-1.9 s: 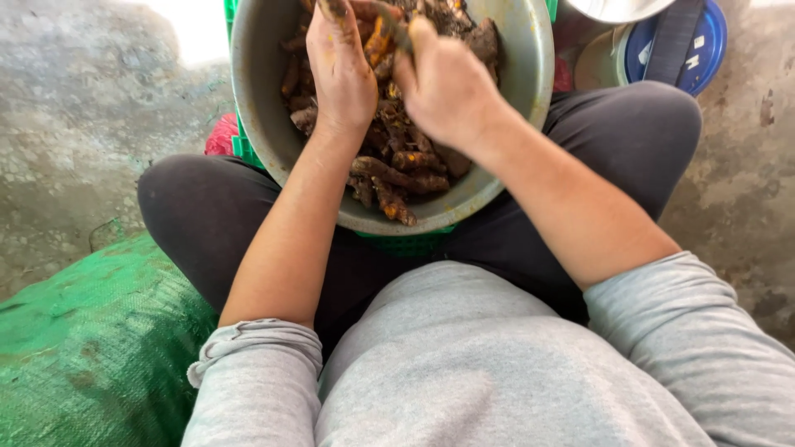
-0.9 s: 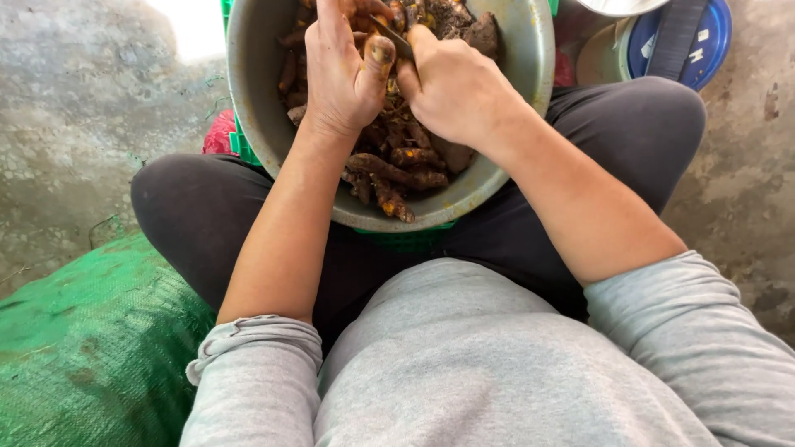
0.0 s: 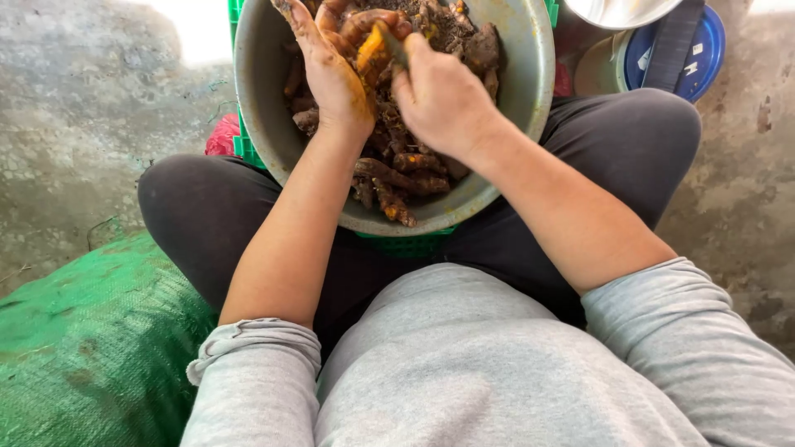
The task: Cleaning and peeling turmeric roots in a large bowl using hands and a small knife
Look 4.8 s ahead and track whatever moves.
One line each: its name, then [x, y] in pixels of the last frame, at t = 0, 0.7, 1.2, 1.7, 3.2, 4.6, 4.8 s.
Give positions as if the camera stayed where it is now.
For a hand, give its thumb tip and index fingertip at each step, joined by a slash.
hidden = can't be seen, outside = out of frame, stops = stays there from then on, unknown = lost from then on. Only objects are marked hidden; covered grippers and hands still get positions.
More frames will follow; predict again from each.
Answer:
small knife with wooden handle: [396, 52] [379, 59] [365, 92] hidden [404, 7] [403, 24] [404, 17]
slender turmeric root: [371, 50] [362, 34] [361, 43] [403, 29] [390, 42] [379, 26] [373, 39]
left hand: [295, 15]/outside [283, 7]/outside [273, 3]/outside outside [385, 29]/[395, 9] [390, 26]/[392, 0] [394, 32]/[393, 7]
right hand: [398, 81]/[399, 89] [387, 76]/[391, 74] [381, 110]/[377, 111] [392, 51]/[406, 34] [402, 24]/[400, 24] [400, 33]/[393, 10] [404, 28]/[407, 30]

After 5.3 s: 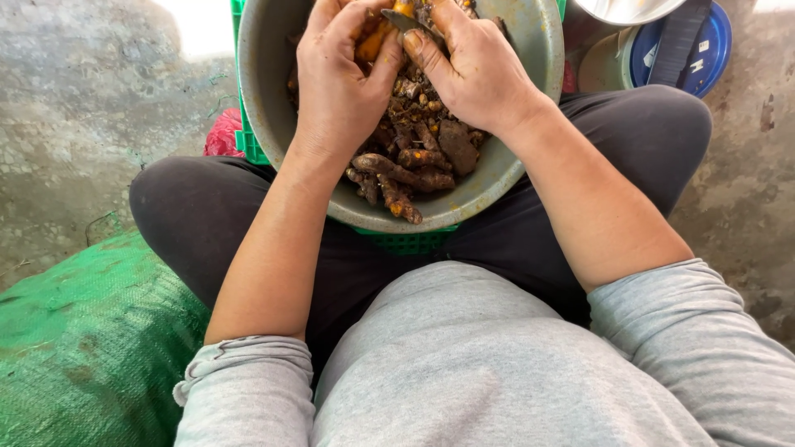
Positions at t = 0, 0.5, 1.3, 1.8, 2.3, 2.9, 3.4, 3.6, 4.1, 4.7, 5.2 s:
small knife with wooden handle: [410, 25] [420, 7] [433, 34] [434, 27] [465, 84] [422, 54] [429, 48] hidden hidden hidden hidden
slender turmeric root: [383, 31] [385, 37] [384, 36] [389, 40] [382, 19] [387, 20] [390, 26] [396, 25] [393, 26] [400, 29] [396, 43]
left hand: [393, 31]/outside [400, 35]/[398, 5] [399, 38]/[391, 12] [396, 45]/[384, 28] [400, 32]/outside [373, 17]/outside [379, 33]/[377, 1] [385, 32]/outside [391, 42]/[388, 5] [391, 50]/[395, 10] [391, 49]/[392, 12]
right hand: [410, 34]/[406, 11] [416, 23]/[407, 28] [412, 32]/[390, 20] [411, 19]/[393, 15] [423, 23]/[399, 25] [400, 60]/outside [411, 52]/[426, 32] [419, 37]/[415, 8] [418, 24]/outside [404, 42]/[404, 21] [413, 28]/outside

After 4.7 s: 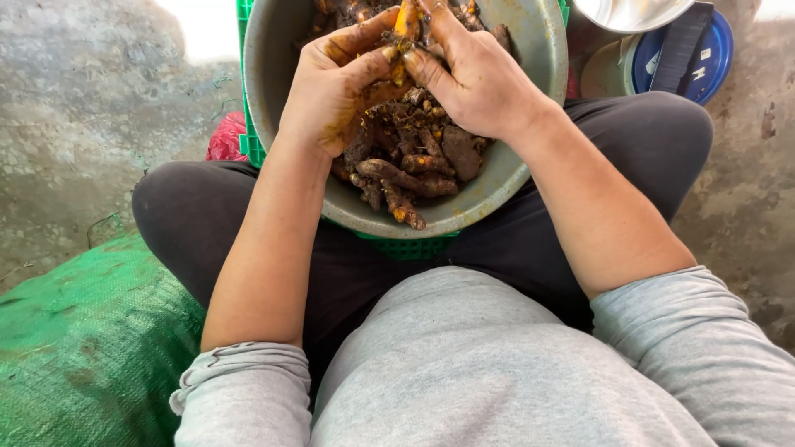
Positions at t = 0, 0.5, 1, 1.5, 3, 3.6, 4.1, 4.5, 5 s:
small knife with wooden handle: hidden hidden hidden hidden [469, 97] [465, 92] [466, 99] [433, 66] [451, 84]
slender turmeric root: [405, 37] [401, 51] [401, 48] [402, 40] [390, 36] [396, 69] [390, 48] [392, 51] [405, 66]
left hand: [396, 58]/[400, 18] [396, 57]/[397, 20] [402, 57]/[403, 18] [401, 42]/[406, 12] [382, 28]/[376, 7] [391, 51]/[404, 53] [380, 42]/[383, 27] [382, 39]/[391, 19] [393, 50]/[406, 30]
right hand: [410, 51]/[409, 30] [419, 36]/outside [418, 28]/[406, 17] [423, 56]/[405, 5] [436, 26]/[406, 30] [411, 54]/[396, 10] [418, 46]/[402, 26] [405, 74]/[396, 11] [430, 28]/[434, 37]

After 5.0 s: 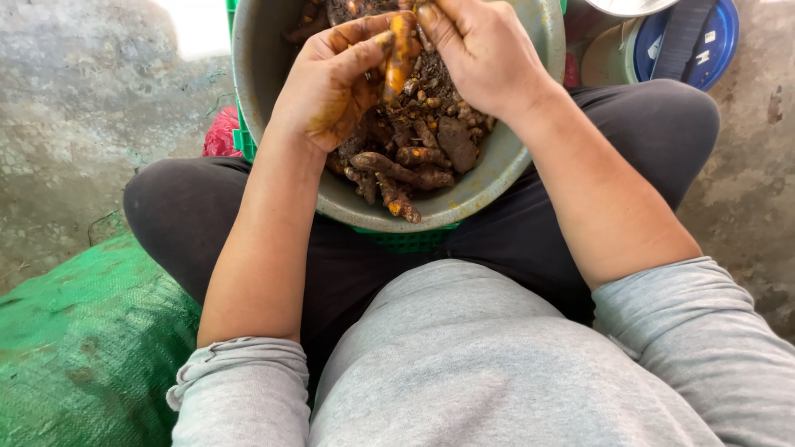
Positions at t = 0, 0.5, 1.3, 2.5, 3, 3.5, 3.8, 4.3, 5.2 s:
small knife with wooden handle: [446, 73] [465, 91] hidden [474, 83] [472, 80] [470, 77] [468, 75] [478, 83] [483, 91]
slender turmeric root: [399, 55] [351, 8] [406, 29] [407, 34] [405, 20] [401, 19] [404, 16] [404, 20] [414, 29]
left hand: [386, 39]/[399, 17] [358, 15]/outside [408, 52]/[402, 5] [396, 61]/[406, 6] [405, 52]/outside [397, 47]/outside [399, 44]/outside [392, 45]/outside [395, 45]/[403, 23]
right hand: [423, 14]/[428, 24] [419, 34]/[415, 20] [421, 22]/[416, 22] [427, 14]/[414, 21] [418, 33]/[407, 4] [417, 32]/[406, 8] [418, 28]/[402, 15] [436, 11]/outside outside/[449, 38]

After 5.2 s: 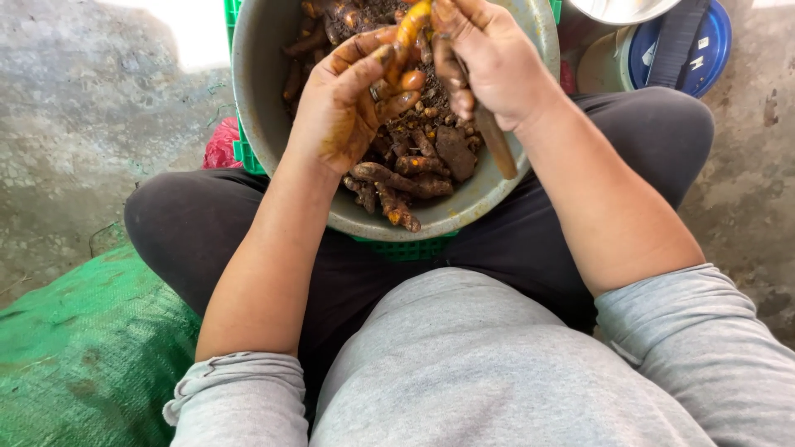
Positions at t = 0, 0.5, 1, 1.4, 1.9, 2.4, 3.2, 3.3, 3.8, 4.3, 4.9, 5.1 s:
small knife with wooden handle: [475, 99] [476, 100] [463, 89] [435, 61] [446, 76] [442, 65] [398, 36] [389, 32] [398, 61] [408, 60] [385, 50] [394, 35]
slender turmeric root: [405, 40] [405, 37] [394, 41] [386, 0] hidden hidden hidden hidden hidden hidden hidden hidden
turmeric root: hidden hidden hidden hidden hidden hidden [354, 49] [357, 51] [368, 42] [373, 40] [366, 46] [372, 50]
left hand: [387, 56]/[395, 33] [379, 50]/[395, 29] [375, 43]/[389, 21] [377, 9]/outside [407, 11]/[382, 16] [381, 62]/[396, 18] [349, 33]/[338, 35] [352, 28]/[336, 36] [303, 3]/outside [321, 8]/outside [283, 2]/[374, 7] [291, 1]/outside
right hand: [438, 10]/[441, 48] [433, 23]/[424, 35] [424, 30]/outside [431, 89]/[438, 81] [437, 90]/[453, 84] [439, 83]/[451, 58] [397, 53]/[414, 57] [396, 50]/[416, 58] [358, 71]/[370, 51] [362, 75]/[374, 52] [392, 81]/[398, 88] [394, 61]/[398, 80]

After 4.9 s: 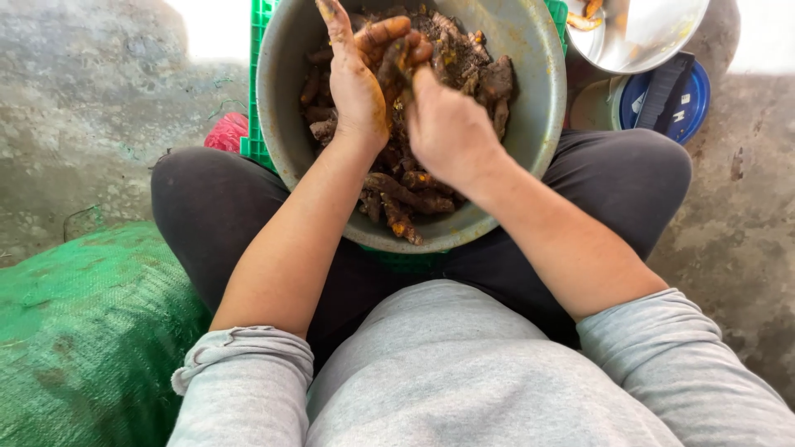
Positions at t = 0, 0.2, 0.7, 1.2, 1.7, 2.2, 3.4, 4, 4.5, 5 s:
small knife with wooden handle: [409, 70] [420, 58] [409, 83] [401, 92] [410, 67] [422, 59] [444, 109] [426, 50] [420, 70] [398, 108]
turmeric root: [394, 65] [397, 69] [394, 61] [387, 62] [394, 69] [395, 65] [413, 64] [400, 61] [400, 69] [397, 69]
left hand: [324, 14]/[405, 30] [330, 14]/[411, 24] [353, 22]/outside [339, 20]/outside [337, 23]/outside [306, 18]/[409, 25] [375, 43]/[425, 11] [336, 24]/[382, 11] [350, 25]/[418, 32] [340, 25]/[412, 32]
right hand: [412, 99]/[416, 106] [417, 81]/[418, 99] [412, 107]/[414, 119] [407, 111]/[409, 117] [411, 103]/[405, 108] [419, 81]/[425, 88] [409, 64]/[430, 86] [429, 68]/[430, 73] [425, 101]/[424, 112] [403, 120]/[404, 125]

